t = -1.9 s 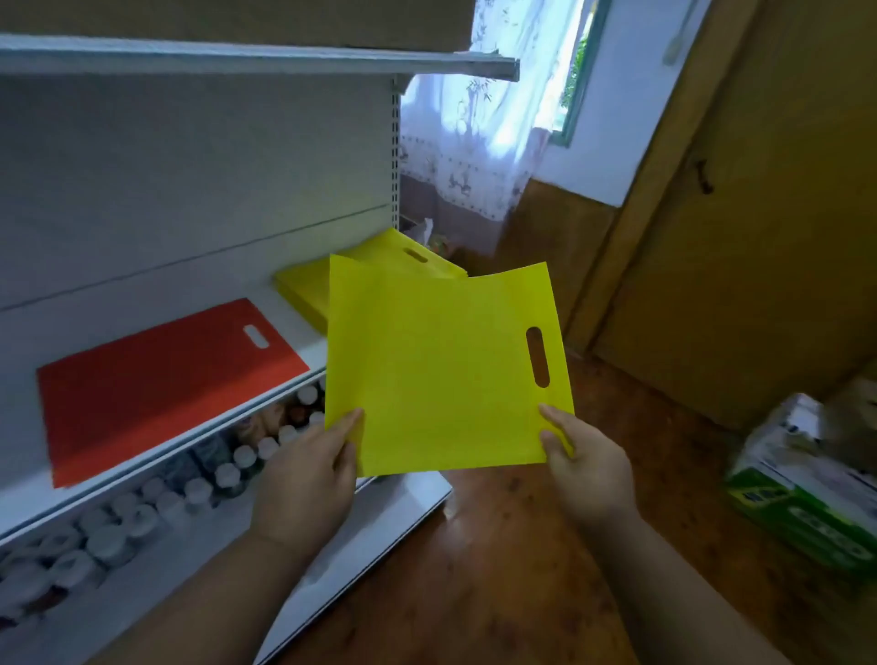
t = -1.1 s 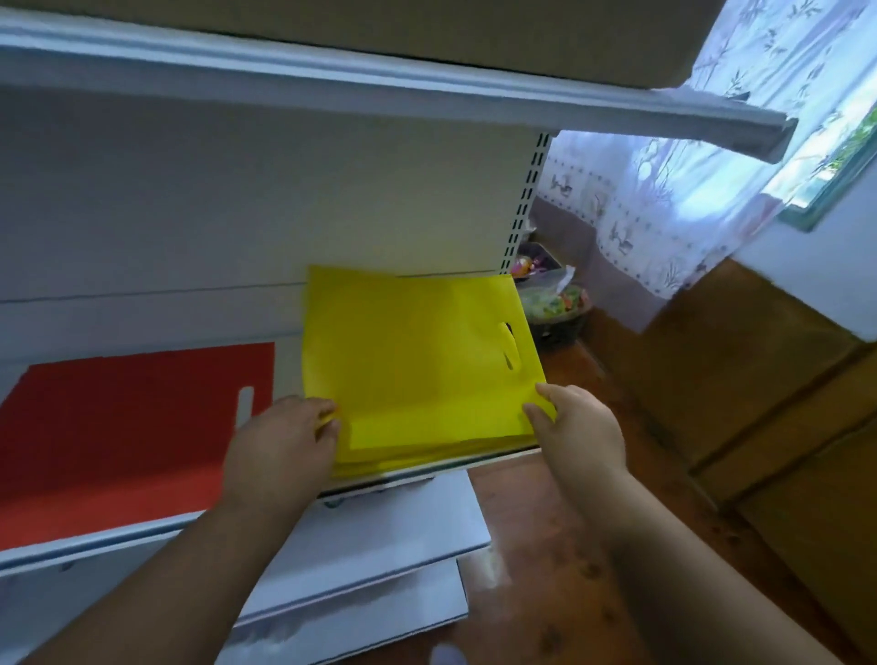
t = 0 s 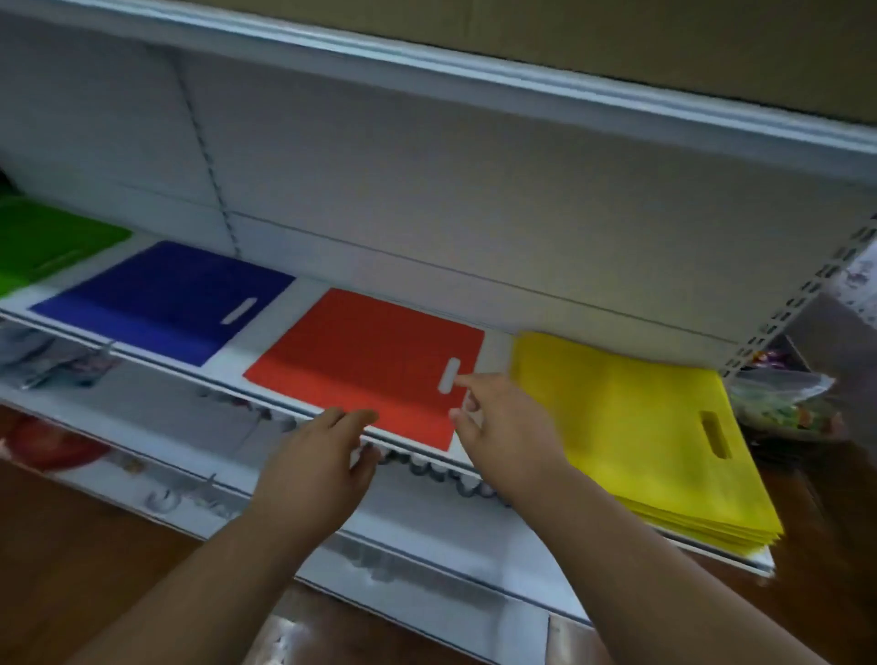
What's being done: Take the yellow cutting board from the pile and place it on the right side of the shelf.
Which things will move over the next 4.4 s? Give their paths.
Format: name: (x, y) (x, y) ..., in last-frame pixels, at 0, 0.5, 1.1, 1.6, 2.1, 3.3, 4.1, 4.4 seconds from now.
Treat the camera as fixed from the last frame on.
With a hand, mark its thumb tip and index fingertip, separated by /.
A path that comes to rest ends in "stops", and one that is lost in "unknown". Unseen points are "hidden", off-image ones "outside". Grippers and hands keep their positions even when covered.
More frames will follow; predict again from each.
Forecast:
yellow cutting board: hidden outside outside outside outside outside (286, 511) (477, 551)
left hand: (373, 448)/(377, 412) outside outside outside outside outside (202, 455)/(244, 446) (357, 500)/(380, 490)
right hand: (452, 403)/(452, 373) (55, 333)/(64, 293) outside outside outside outside outside outside

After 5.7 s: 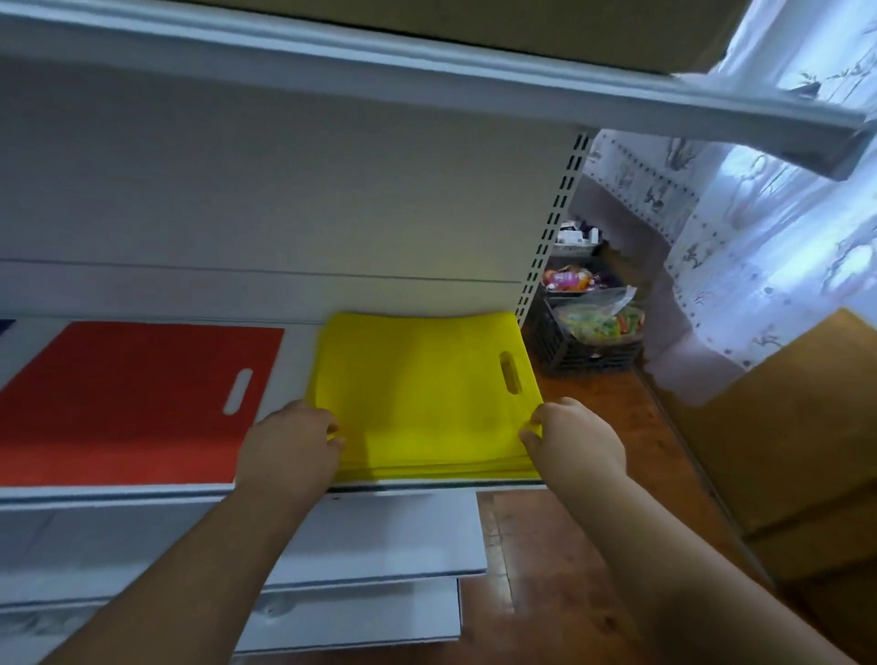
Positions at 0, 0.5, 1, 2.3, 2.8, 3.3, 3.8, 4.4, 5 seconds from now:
yellow cutting board: (428, 388) (454, 361) stops
left hand: (342, 430)/(337, 423) (211, 480)/(209, 429) outside outside outside outside outside outside outside
right hand: (521, 423)/(535, 424) (300, 398)/(303, 354) outside outside outside outside unknown

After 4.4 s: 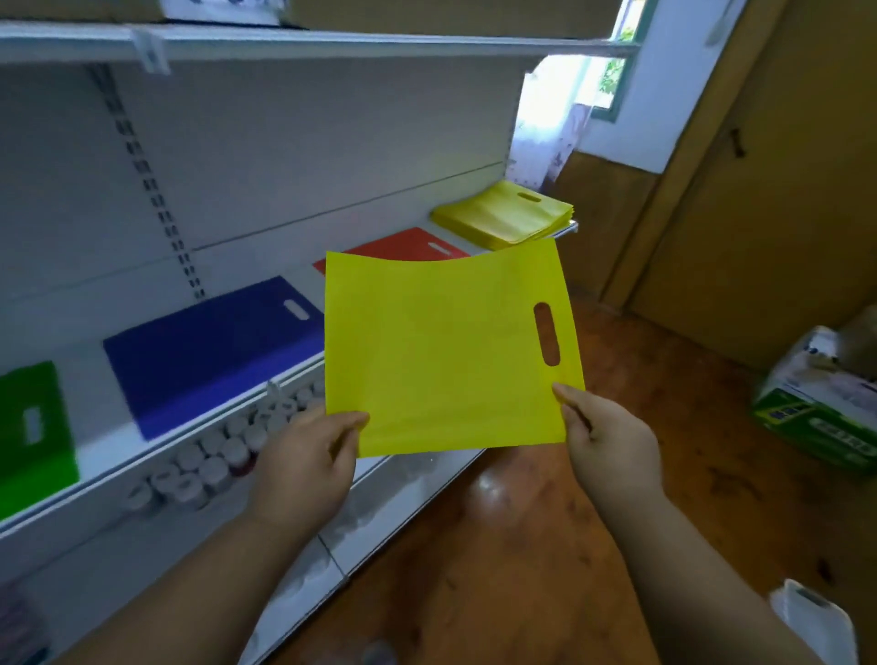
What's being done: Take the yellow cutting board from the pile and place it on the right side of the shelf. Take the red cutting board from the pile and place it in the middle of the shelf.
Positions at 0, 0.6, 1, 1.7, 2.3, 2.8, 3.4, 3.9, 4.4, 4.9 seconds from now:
yellow cutting board: (449, 352) (580, 266) (532, 234) (509, 209) stops
left hand: (353, 435)/(362, 422) (516, 288)/(520, 288) (503, 260)/(504, 256) (505, 223)/(497, 226) (508, 218)/(498, 225) (444, 296)/(421, 279) (168, 550)/(82, 563) outside outside outside
right hand: (565, 411)/(554, 387) (657, 310)/(651, 298) (608, 245)/(598, 239) (565, 195)/(562, 195) (545, 196)/(538, 194) (452, 236)/(426, 210) (147, 400)/(78, 380) outside outside outside

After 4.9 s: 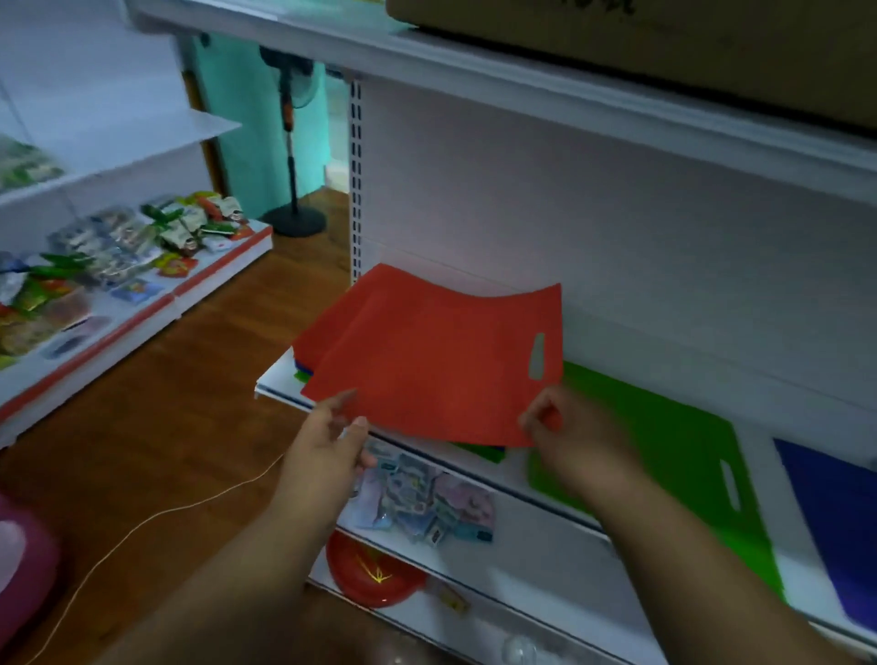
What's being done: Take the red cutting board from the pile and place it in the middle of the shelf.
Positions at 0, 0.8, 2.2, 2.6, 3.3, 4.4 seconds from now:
red cutting board: (449, 363) (757, 527) outside outside outside outside
left hand: (359, 417)/(357, 390) (593, 553)/(613, 544) outside outside outside (473, 567)/(454, 515)
right hand: (519, 414)/(529, 425) outside outside outside outside (500, 454)/(498, 375)

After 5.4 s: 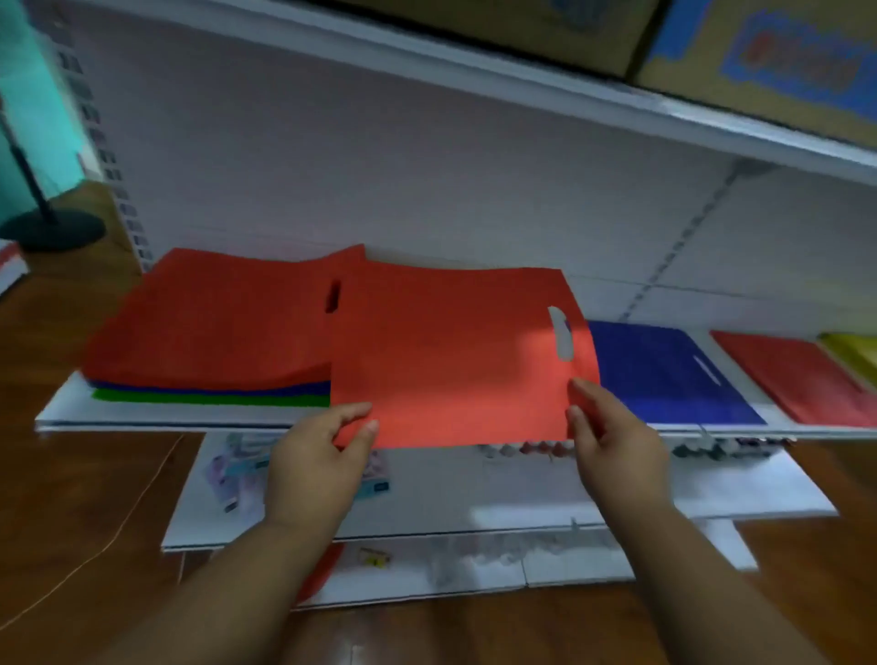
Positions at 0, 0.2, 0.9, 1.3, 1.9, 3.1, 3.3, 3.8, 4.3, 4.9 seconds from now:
red cutting board: (459, 357) (571, 387) (791, 422) (828, 374) (815, 390) (838, 387) stops
red cutting board: (226, 318) (226, 318) (226, 318) (226, 318) (226, 318) (226, 318) (226, 318) (226, 318) (313, 352) (627, 387)
left hand: (371, 424)/(366, 404) (504, 450)/(497, 423) (751, 450)/(751, 432) (790, 408)/(788, 395) (790, 434)/(795, 424) (679, 538)/(649, 514) (573, 529)/(542, 491) (343, 476)/(317, 439) (209, 425)/(199, 410) (545, 449)/(548, 431)
right hand: (573, 410)/(570, 382) (714, 470)/(711, 439) outside outside outside (710, 442)/(683, 407) (608, 443)/(579, 406) (351, 385)/(336, 327) (408, 392)/(397, 371) (754, 507)/(743, 478)

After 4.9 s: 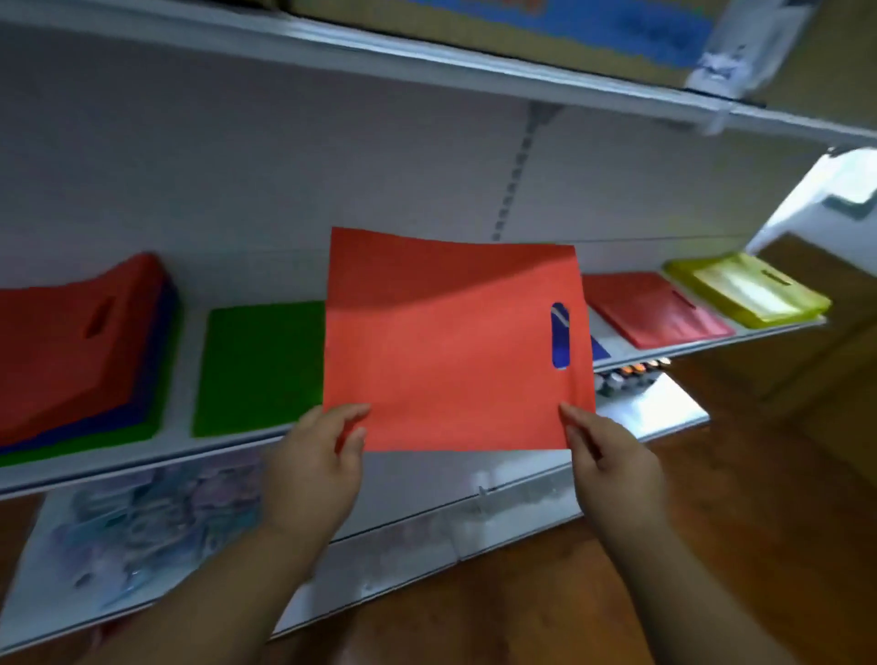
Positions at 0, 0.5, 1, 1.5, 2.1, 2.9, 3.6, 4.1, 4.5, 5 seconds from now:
red cutting board: (456, 346) (642, 358) (666, 305) (651, 312) stops
red cutting board: (55, 350) (55, 350) (55, 350) (55, 350) (55, 350) (55, 350) (55, 350) (170, 379) (302, 367) (592, 387)
left hand: (360, 430)/(366, 410) (599, 413)/(601, 396) (647, 329)/(642, 318) (660, 327)/(653, 326) (663, 339)/(652, 323) (422, 556)/(369, 521) (110, 528)/(34, 495) outside (157, 470)/(158, 455) (558, 420)/(559, 405)
right hand: (569, 434)/(559, 409) (770, 431)/(754, 412) (771, 343)/(772, 330) (737, 319)/(731, 314) (706, 309)/(695, 304) (451, 450)/(414, 416) (118, 421)/(93, 373) (235, 402)/(216, 380) (401, 412)/(390, 386) (760, 438)/(749, 416)

